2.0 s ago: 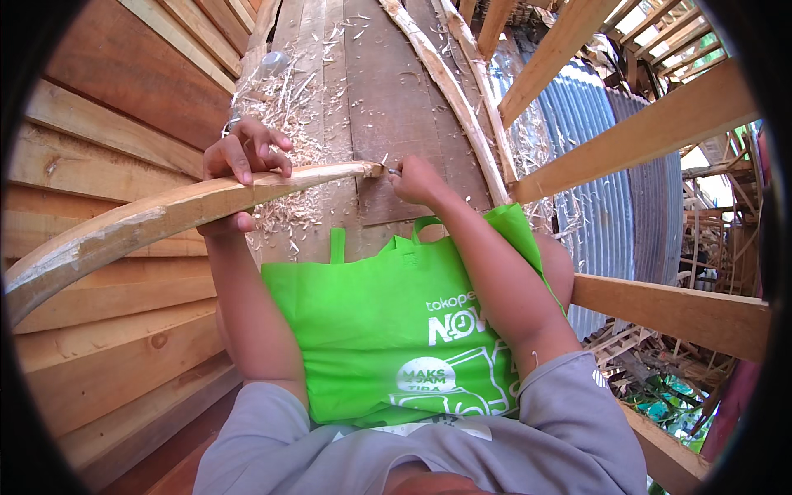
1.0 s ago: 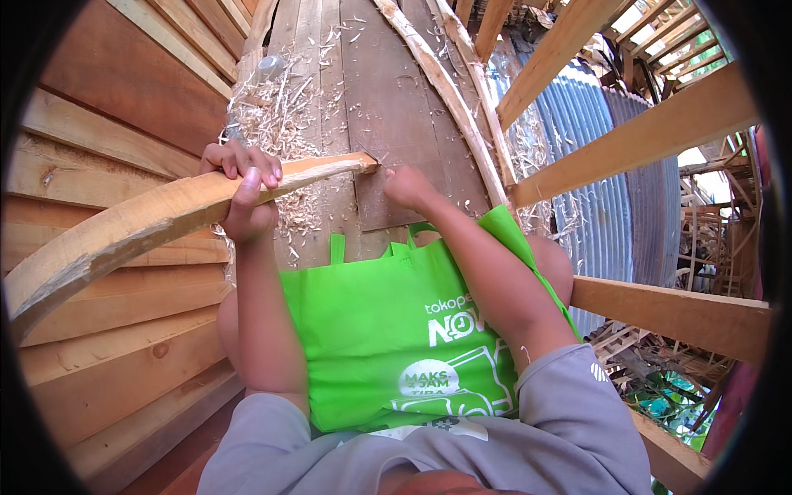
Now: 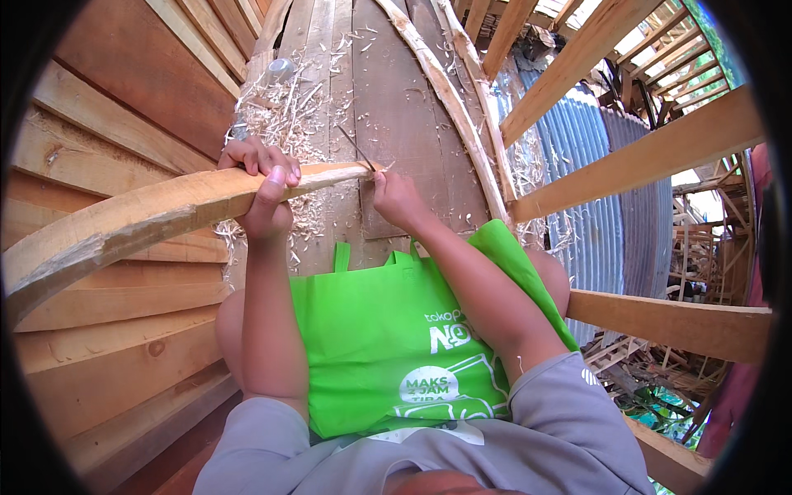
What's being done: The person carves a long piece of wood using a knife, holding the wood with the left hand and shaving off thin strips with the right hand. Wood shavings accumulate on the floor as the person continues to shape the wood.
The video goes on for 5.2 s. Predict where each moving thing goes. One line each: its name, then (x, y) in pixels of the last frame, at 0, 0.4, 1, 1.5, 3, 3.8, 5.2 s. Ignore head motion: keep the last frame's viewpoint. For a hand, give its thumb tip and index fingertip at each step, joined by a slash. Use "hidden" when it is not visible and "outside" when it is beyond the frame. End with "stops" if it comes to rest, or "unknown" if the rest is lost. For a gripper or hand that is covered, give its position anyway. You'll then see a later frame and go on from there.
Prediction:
long carved piece of wood: (204, 198) (200, 202) (200, 206) (194, 201) (177, 209) (170, 213) (177, 211)
left hand: (276, 175)/(253, 174) (280, 176)/(254, 173) (282, 177)/(258, 172) (266, 167)/(228, 160) (255, 217)/(231, 187) (260, 221)/(238, 192) (258, 220)/(237, 191)

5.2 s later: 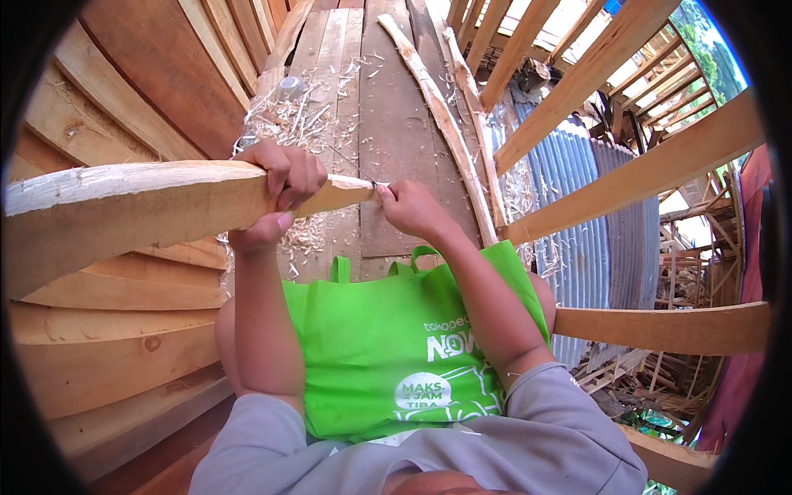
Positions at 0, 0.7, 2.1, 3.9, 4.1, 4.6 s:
long carved piece of wood: (208, 198) (199, 194) (208, 204) (247, 182) stops
carving knife: (371, 183) (386, 179) (401, 184) (392, 172) (380, 174) (376, 169)
left hand: (285, 217)/(269, 188) (291, 214)/(274, 186) (292, 209)/(284, 164) (274, 196)/(285, 165) stops
right hand: (386, 186)/(395, 203) (397, 187)/(408, 204) (408, 187)/(416, 199) (399, 179)/(400, 197) (395, 178)/(394, 204) (393, 188)/(394, 194)

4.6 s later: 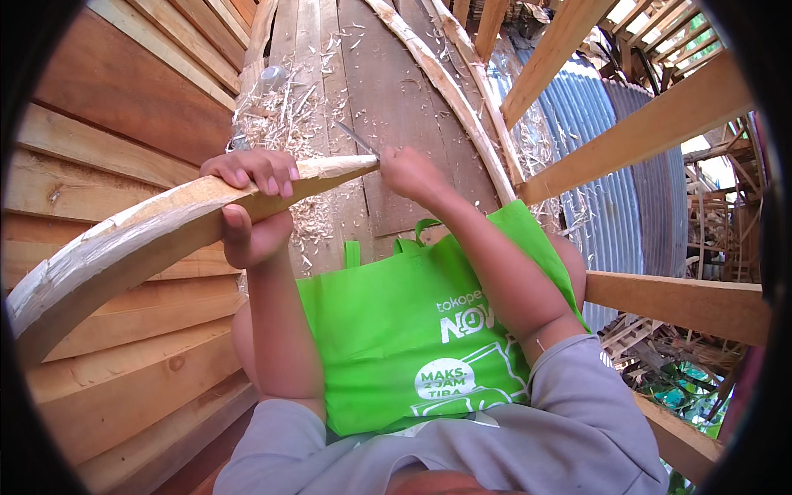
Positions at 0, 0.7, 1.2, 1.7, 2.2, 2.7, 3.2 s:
long carved piece of wood: (204, 212) (201, 212) (199, 211) (195, 208) (188, 214) (194, 212) hidden
carving knife: (369, 147) (390, 149) (371, 147) (392, 149) (379, 148) (365, 147) (354, 146)
left hand: (227, 221)/(238, 184) (224, 211)/(234, 178) (208, 197)/(220, 172) (217, 192)/(223, 169) (216, 192)/(220, 169) (212, 195)/(217, 171) unknown
right hand: (390, 163)/(394, 169) (391, 155)/(397, 166) (387, 155)/(389, 168) (391, 156)/(398, 180) (384, 152)/(394, 180) (380, 160)/(384, 173) (376, 173)/(376, 180)

